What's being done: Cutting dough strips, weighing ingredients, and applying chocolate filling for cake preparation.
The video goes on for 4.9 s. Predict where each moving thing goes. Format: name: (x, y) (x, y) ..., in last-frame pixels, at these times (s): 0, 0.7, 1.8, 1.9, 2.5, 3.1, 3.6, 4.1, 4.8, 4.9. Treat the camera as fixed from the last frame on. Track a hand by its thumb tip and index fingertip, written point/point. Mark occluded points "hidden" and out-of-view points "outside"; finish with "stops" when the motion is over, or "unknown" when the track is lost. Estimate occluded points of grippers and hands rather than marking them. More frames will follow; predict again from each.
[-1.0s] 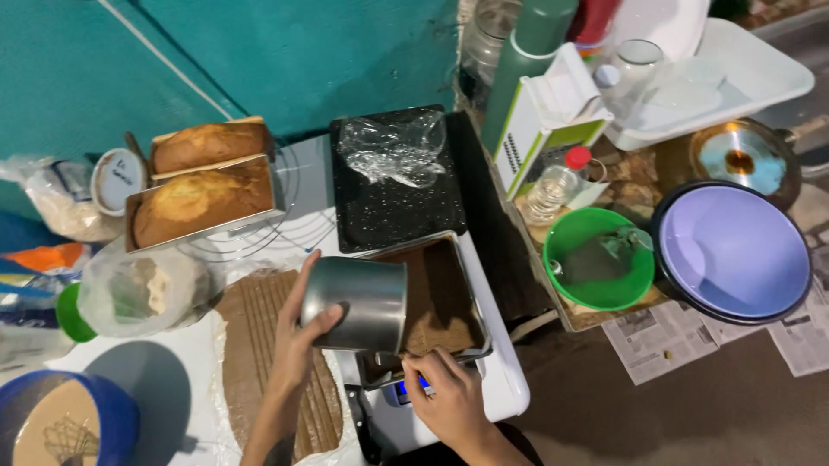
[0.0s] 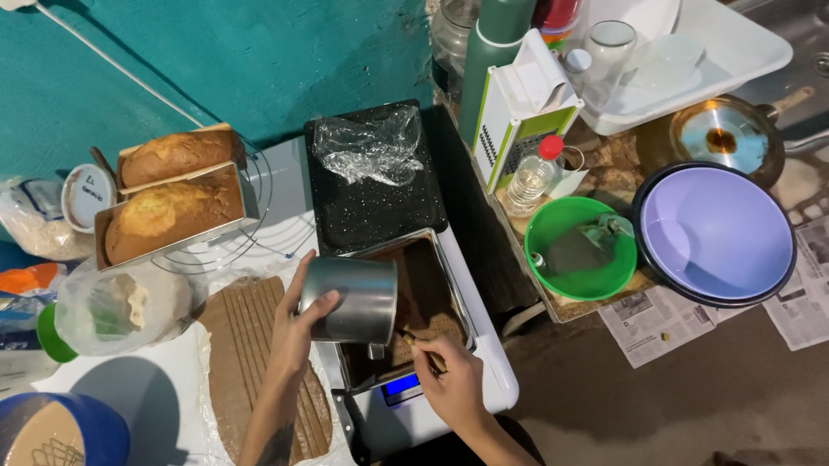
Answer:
stainless steel pot: (348, 300) (347, 305) (299, 323) (295, 327) (271, 364) (291, 357) (307, 349) (304, 334) (317, 321) (324, 321)
wooden-handled fork: (425, 352) (418, 360) (416, 329) (416, 333) (427, 328) (414, 337) (399, 361) (382, 387) (385, 374) (382, 378)
left hand: (337, 299)/(310, 253) (331, 300)/(310, 259) (250, 331)/(264, 309) (239, 335)/(263, 317) (201, 393)/(252, 358) (220, 376)/(256, 345) (245, 363)/(266, 293) (261, 355)/(260, 279) (292, 331)/(271, 266) (300, 331)/(277, 263)
right hand: (415, 350)/(420, 346) (407, 353)/(413, 351) (430, 345)/(433, 341) (433, 342)/(437, 339) (451, 350)/(457, 343) (429, 349)/(427, 334) (376, 344)/(387, 330) (363, 394)/(369, 386) (401, 378)/(404, 374) (396, 384)/(400, 377)

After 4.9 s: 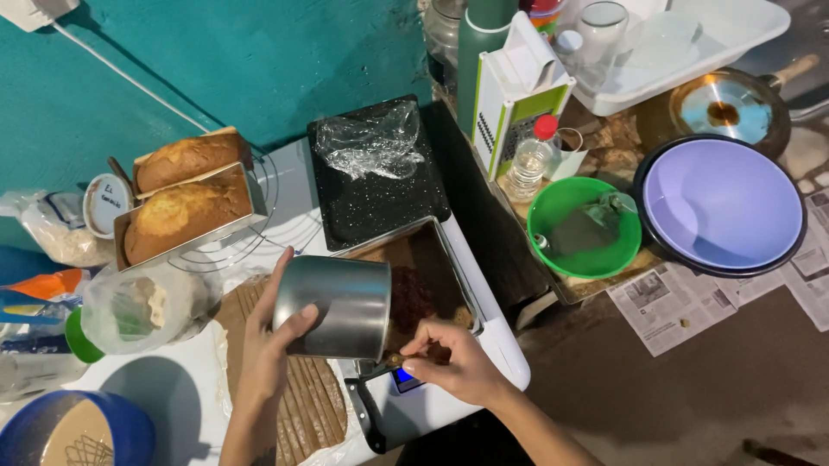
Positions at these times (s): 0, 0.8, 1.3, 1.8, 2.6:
stainless steel pot: (333, 307) (344, 293) (334, 298) (320, 303) (298, 342)
wooden-handled fork: (392, 361) (419, 352) (419, 343) (428, 327) (436, 321)
left hand: (310, 315)/(286, 252) (325, 288)/(302, 247) (304, 283)/(299, 269) (282, 299)/(289, 285) (232, 360)/(275, 334)
right hand: (406, 366)/(409, 360) (407, 351)/(414, 349) (422, 351)/(430, 358) (438, 343)/(443, 346) (440, 336)/(456, 327)

